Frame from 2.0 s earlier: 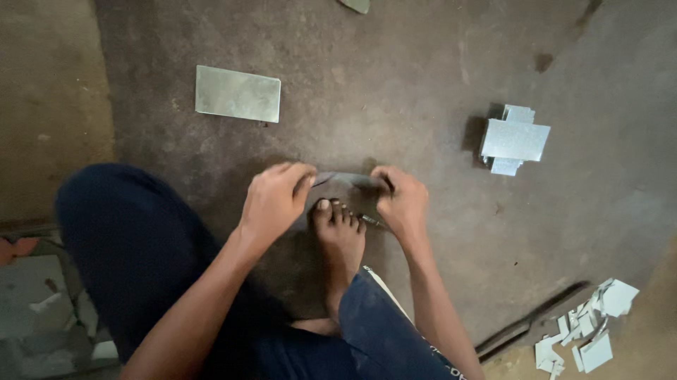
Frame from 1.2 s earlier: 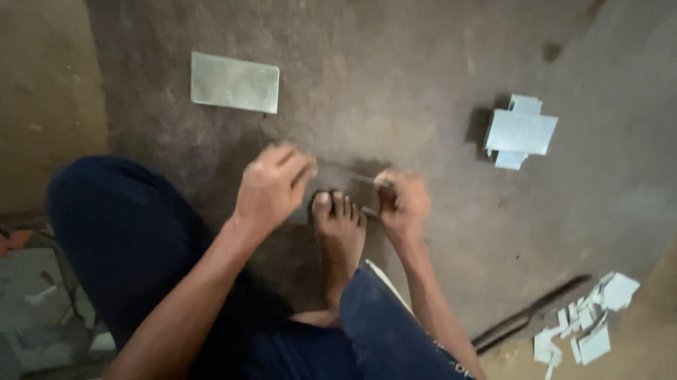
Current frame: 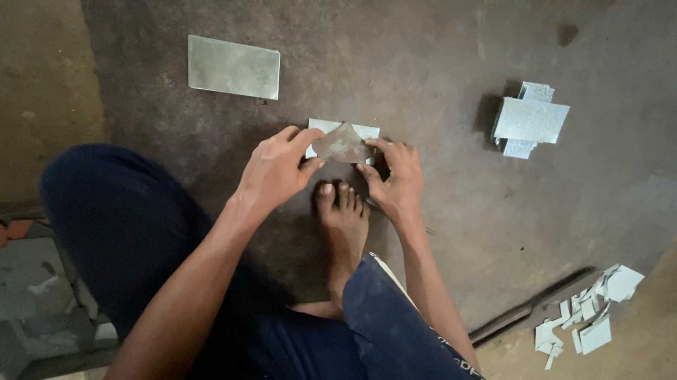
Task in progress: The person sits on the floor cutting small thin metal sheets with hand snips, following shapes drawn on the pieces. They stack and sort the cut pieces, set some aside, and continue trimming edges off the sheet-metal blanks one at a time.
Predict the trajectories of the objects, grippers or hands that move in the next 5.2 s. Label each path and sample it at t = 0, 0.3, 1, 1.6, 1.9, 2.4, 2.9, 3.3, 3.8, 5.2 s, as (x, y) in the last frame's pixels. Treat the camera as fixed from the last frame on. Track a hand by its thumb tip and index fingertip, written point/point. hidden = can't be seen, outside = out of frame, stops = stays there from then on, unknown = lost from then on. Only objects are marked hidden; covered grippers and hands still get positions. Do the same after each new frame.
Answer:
dark pointed metal template: (344, 146) (340, 158) (340, 171) (339, 172) (339, 171) (337, 173) (338, 178) (338, 175) (343, 173) hidden
thin metal scriber: (379, 208) (402, 206) (454, 201) (400, 218) (410, 184) (404, 175) (404, 210) (397, 223) (403, 232) (338, 168)
small bunch of rectangular metal blanks: (344, 139) (341, 152) (337, 168) stops
left hand: (318, 163)/(319, 135) (319, 176)/(316, 153) (360, 207)/(350, 174) (343, 208)/(343, 177) (360, 207)/(347, 177) (357, 212)/(349, 177) (354, 210)/(349, 182) (352, 206)/(348, 177) (358, 205)/(351, 174) (358, 234)/(355, 204)
right hand: (362, 168)/(370, 143) (361, 177)/(365, 152) (418, 209)/(425, 207) (381, 205)/(385, 198) (386, 171)/(385, 167) (376, 164)/(376, 163) (378, 192)/(386, 190) (375, 204)/(383, 204) (375, 195)/(379, 194) (348, 184)/(325, 172)

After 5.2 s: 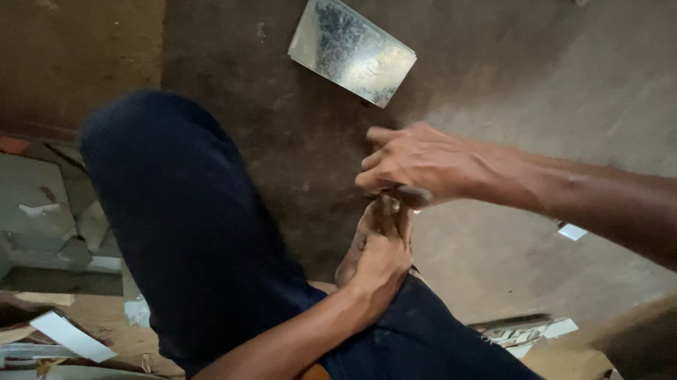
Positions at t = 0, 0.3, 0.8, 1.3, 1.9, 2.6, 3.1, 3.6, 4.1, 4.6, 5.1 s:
thin metal scriber: (407, 193) (481, 206) (424, 230) stops
small bunch of rectangular metal blanks: (403, 186) (403, 186) (403, 186) (381, 132) (303, 112) (310, 118) (322, 114) (325, 130) (320, 131) (335, 137) (361, 127)
left hand: (384, 241)/(392, 210) (383, 231)/(392, 199) (382, 211)/(391, 179) (333, 121)/(312, 68) (321, 101)/(287, 55) (336, 113)/(286, 59) (343, 119)/(308, 63) (351, 134)/(320, 65) (341, 134)/(319, 62) (357, 142)/(336, 68) (366, 152)/(355, 76)
right hand: (405, 204)/(388, 187) (438, 190)/(439, 190) (446, 218)/(454, 187) (410, 154)/(416, 142) (404, 52)/(414, 45) (366, 102)/(411, 40) (372, 123)/(366, 113) (405, 66)/(417, 49) (369, 85)/(404, 31) (413, 114)/(417, 103) (396, 148)/(399, 127)

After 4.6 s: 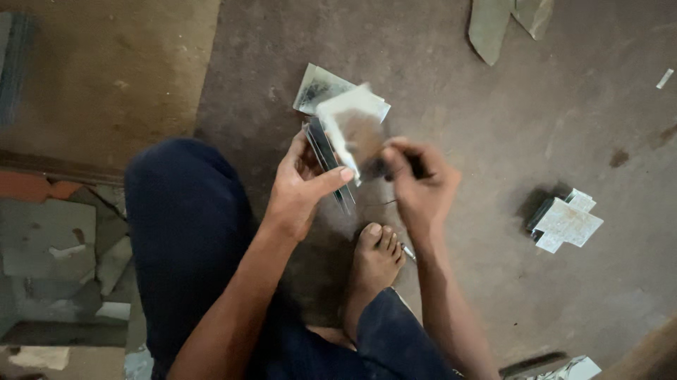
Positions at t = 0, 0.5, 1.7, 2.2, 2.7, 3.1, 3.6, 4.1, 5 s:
dark pointed metal template: hidden hidden (380, 182) (399, 206) (383, 218) (355, 162) (336, 111) (377, 149) (390, 138)
small bunch of rectangular metal blanks: (331, 164) (349, 154) (401, 193) (444, 216) (570, 225) (565, 222) stops
pile of rectangular metal sheets: (333, 93) (333, 93) (333, 93) (333, 93) (333, 93) (333, 93) (339, 97) (381, 147) (393, 135)
left hand: (349, 172)/(328, 123) (356, 178)/(343, 127) (373, 182)/(385, 157) (379, 205)/(388, 180) (369, 227)/(374, 205) (337, 174)/(344, 164) (306, 120)/(315, 71) (350, 148)/(345, 123) (359, 137)/(350, 127)
right hand: (390, 152)/(392, 145) (381, 181)/(381, 165) (428, 220)/(433, 208) (463, 231)/(466, 230) (557, 248)/(551, 242) (488, 232)/(489, 227) (353, 132)/(370, 95) (407, 176)/(416, 170) (421, 160)/(436, 149)

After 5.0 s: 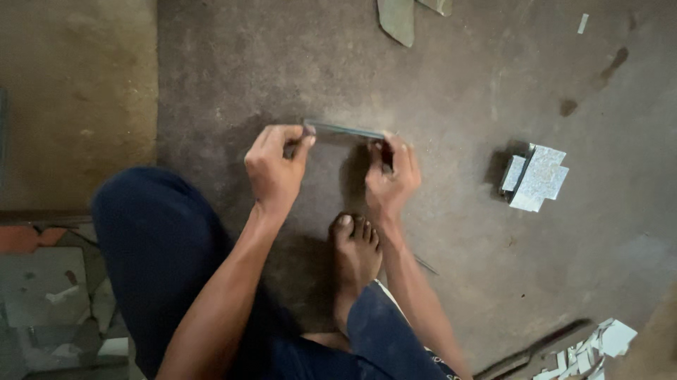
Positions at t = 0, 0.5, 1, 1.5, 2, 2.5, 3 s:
dark pointed metal template: (341, 133) (347, 146) (354, 185) (351, 184) (355, 211) (351, 207) (349, 206)
thin metal scriber: (421, 263) (421, 263) (421, 263) (421, 263) (434, 254) (445, 246) (419, 247)
pile of rectangular metal sheets: (343, 130) (337, 117) stops
rectangular galvanized metal blank: hidden (347, 143) (351, 179) (352, 179) (356, 203) stops
left hand: (311, 139)/(300, 130) (315, 139)/(304, 129) (331, 207)/(333, 176) (327, 202)/(327, 176) (326, 216)/(328, 204) (364, 240)/(359, 212) (356, 245)/(355, 216)
right hand: (377, 148)/(386, 134) (379, 153)/(384, 146) (377, 196)/(383, 177) (371, 206)/(378, 180) (386, 234)/(389, 214) (428, 256)/(429, 259) (393, 234)/(394, 227)

